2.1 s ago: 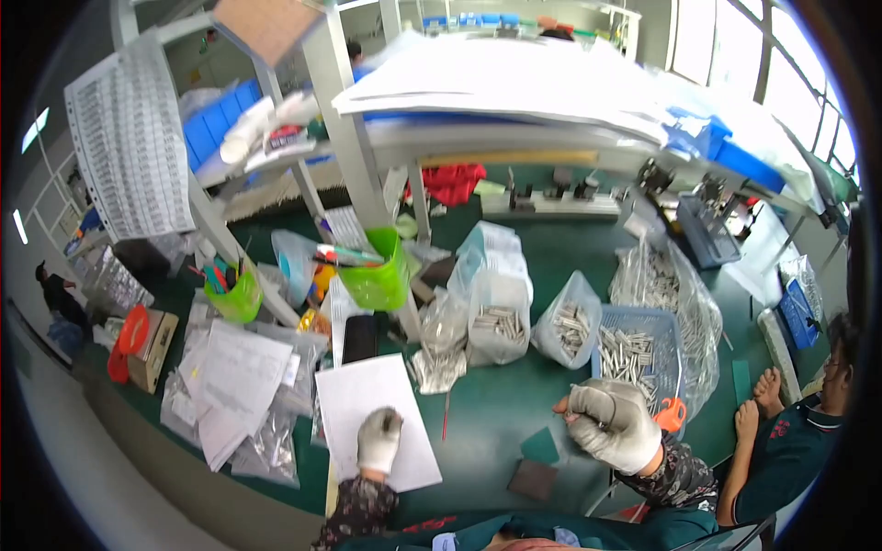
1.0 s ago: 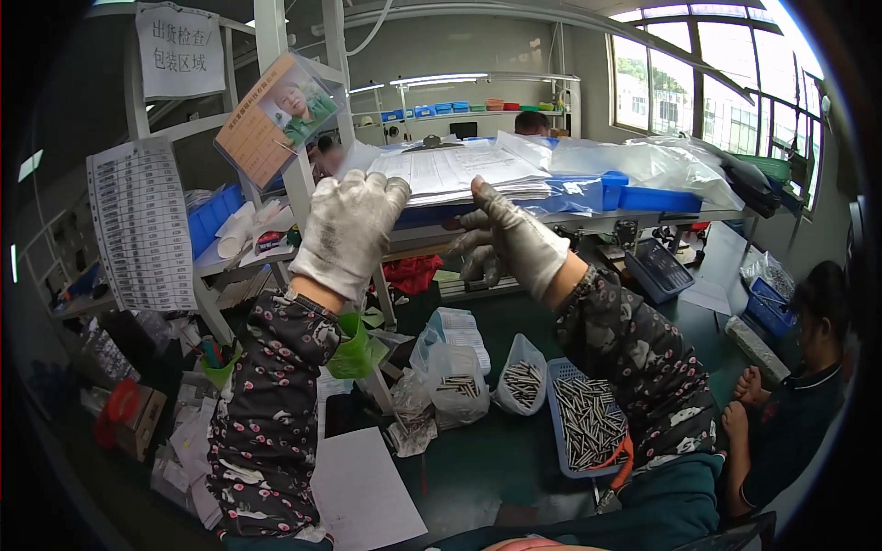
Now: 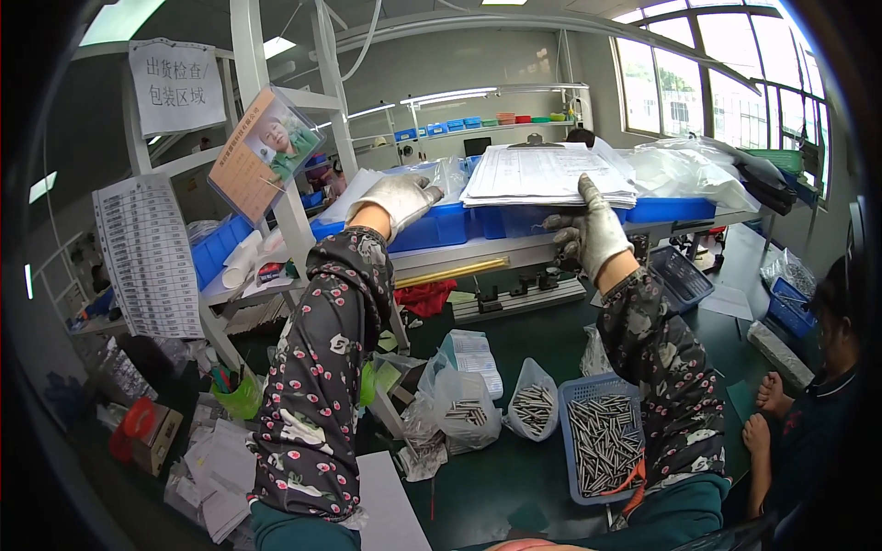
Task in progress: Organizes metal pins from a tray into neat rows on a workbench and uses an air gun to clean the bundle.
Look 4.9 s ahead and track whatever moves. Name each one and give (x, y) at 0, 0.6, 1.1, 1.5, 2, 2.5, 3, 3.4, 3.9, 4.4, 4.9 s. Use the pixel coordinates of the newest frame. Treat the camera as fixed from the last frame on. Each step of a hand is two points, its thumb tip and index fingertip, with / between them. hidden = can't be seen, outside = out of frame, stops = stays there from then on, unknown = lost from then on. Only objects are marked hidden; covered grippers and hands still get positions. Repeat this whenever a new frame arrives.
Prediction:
clear plastic bag: (425, 179) (429, 182) (420, 184) (396, 140) (479, 437) outside outside outside outside (470, 531) (472, 535)
clear plastic bag: hidden hidden hidden (410, 150) (486, 438) outside outside outside outside outside outside
left hand: (440, 192)/(425, 187) (418, 188)/(400, 173) (397, 172)/(396, 173) (290, 164)/(295, 161) (387, 493)/(402, 480) outside outside outside outside outside outside
right hand: (578, 174)/(558, 193) (560, 275)/(537, 296) (553, 297)/(533, 316) (557, 333)/(538, 350) (541, 472)/(535, 448) (538, 547)/(541, 533) (541, 543)/(545, 529) (597, 550)/(595, 535) outside/(656, 550) outside outside

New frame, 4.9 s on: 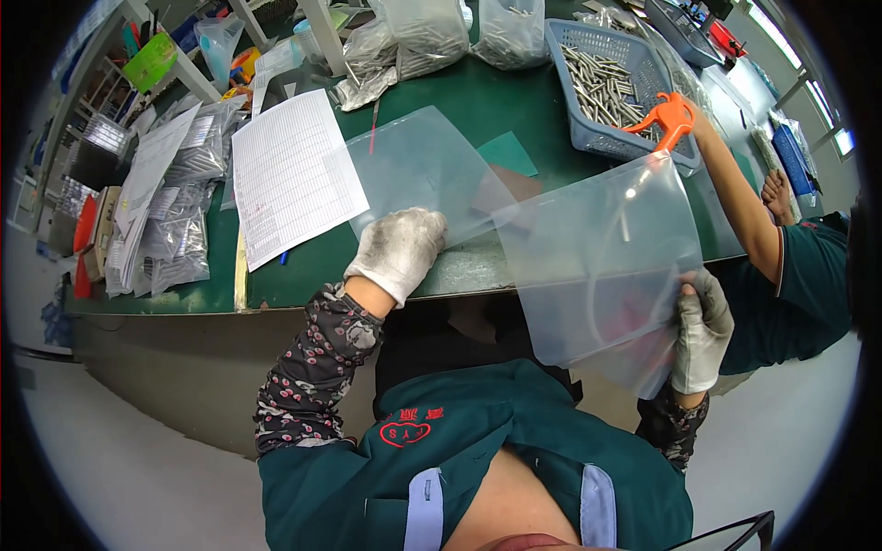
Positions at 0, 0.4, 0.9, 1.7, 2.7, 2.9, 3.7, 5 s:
clear plastic bag: (425, 186) (418, 197) (423, 198) (410, 194) (393, 202) (393, 200) (409, 176) (438, 198)
clear plastic bag: (604, 264) (613, 262) (621, 262) (528, 279) (483, 279) (474, 281) (478, 273) (475, 284)
left hand: (435, 241)/(430, 236) (469, 226)/(460, 230) (476, 258)/(461, 247) (455, 241)/(444, 238) (450, 254)/(438, 249) (454, 254)/(443, 251) (467, 253)/(458, 251) (462, 257)/(454, 256)
right hand: (685, 288)/(681, 277) (695, 290)/(690, 286) (696, 289)/(693, 278) (581, 264)/(579, 253) (521, 265)/(520, 247) (521, 262)/(505, 244) (494, 239)/(506, 240) (560, 359)/(541, 346)

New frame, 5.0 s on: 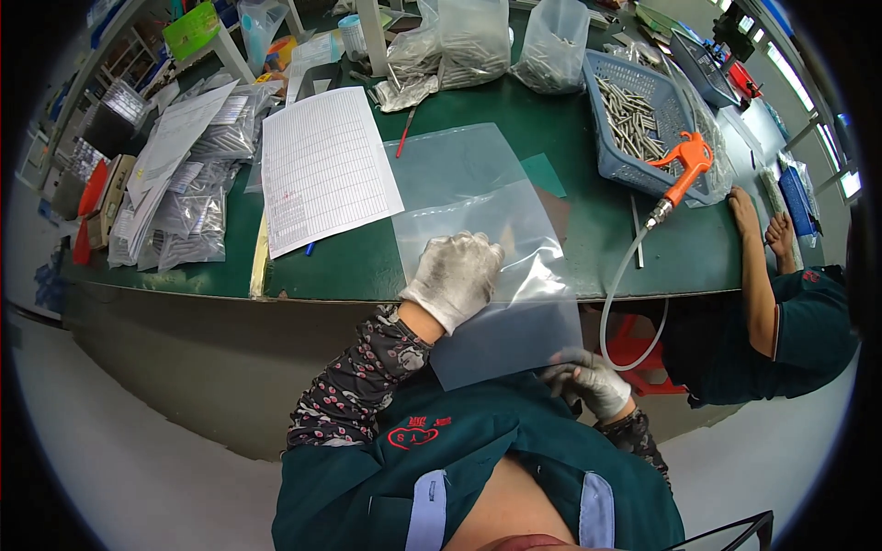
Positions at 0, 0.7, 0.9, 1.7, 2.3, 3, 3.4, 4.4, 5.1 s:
clear plastic bag: (469, 209) (474, 209) (473, 218) (476, 222) (472, 229) (492, 211) (493, 220) (474, 168) (584, 153)
clear plastic bag: (496, 296) (520, 278) (529, 282) (539, 280) (526, 273) (502, 226) (502, 231) (483, 183) (587, 167)
left hand: (487, 269)/(479, 267) (496, 263)/(487, 264) (501, 267)/(494, 267) (529, 294)/(526, 293) (536, 291)/(526, 288) (541, 304)/(532, 298) (532, 294)/(532, 284) (492, 292)/(488, 284) (473, 193)/(463, 147)
right hand: (572, 374)/(551, 361) (548, 332)/(548, 332) (564, 327)/(569, 330) (565, 331)/(565, 319) (549, 324)/(555, 321) (540, 296)/(535, 292) (532, 295)/(530, 295) (543, 254)/(567, 217) (689, 207)/(712, 200)

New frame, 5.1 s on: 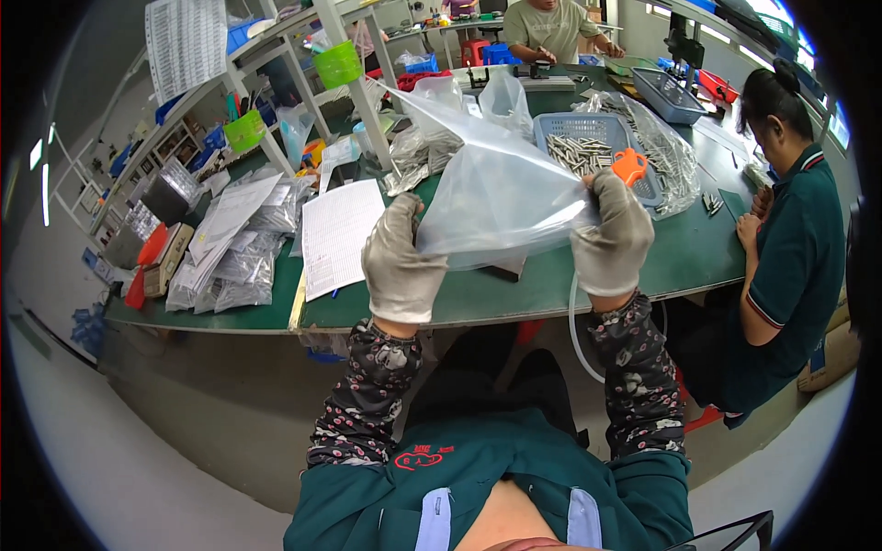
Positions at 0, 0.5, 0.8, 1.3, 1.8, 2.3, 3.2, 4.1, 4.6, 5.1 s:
clear plastic bag: (496, 190) (561, 209) (522, 210) (410, 180) (397, 200) stops
clear plastic bag: (500, 198) (566, 216) (528, 215) (415, 179) (401, 201) stops
left hand: (430, 234)/(415, 203) (489, 236)/(482, 204) (474, 270)/(460, 222) (366, 270)/(345, 241) (314, 245)/(298, 230) (301, 253)/(294, 245) (276, 249)/(276, 243) stops
right hand: (583, 200)/(589, 183) (640, 221)/(650, 199) (607, 209)/(604, 172) (457, 152)/(438, 126) (392, 224)/(365, 196) (381, 284)/(364, 267) (457, 317)/(457, 314) (450, 329)/(450, 324) (453, 330)/(454, 326) unknown

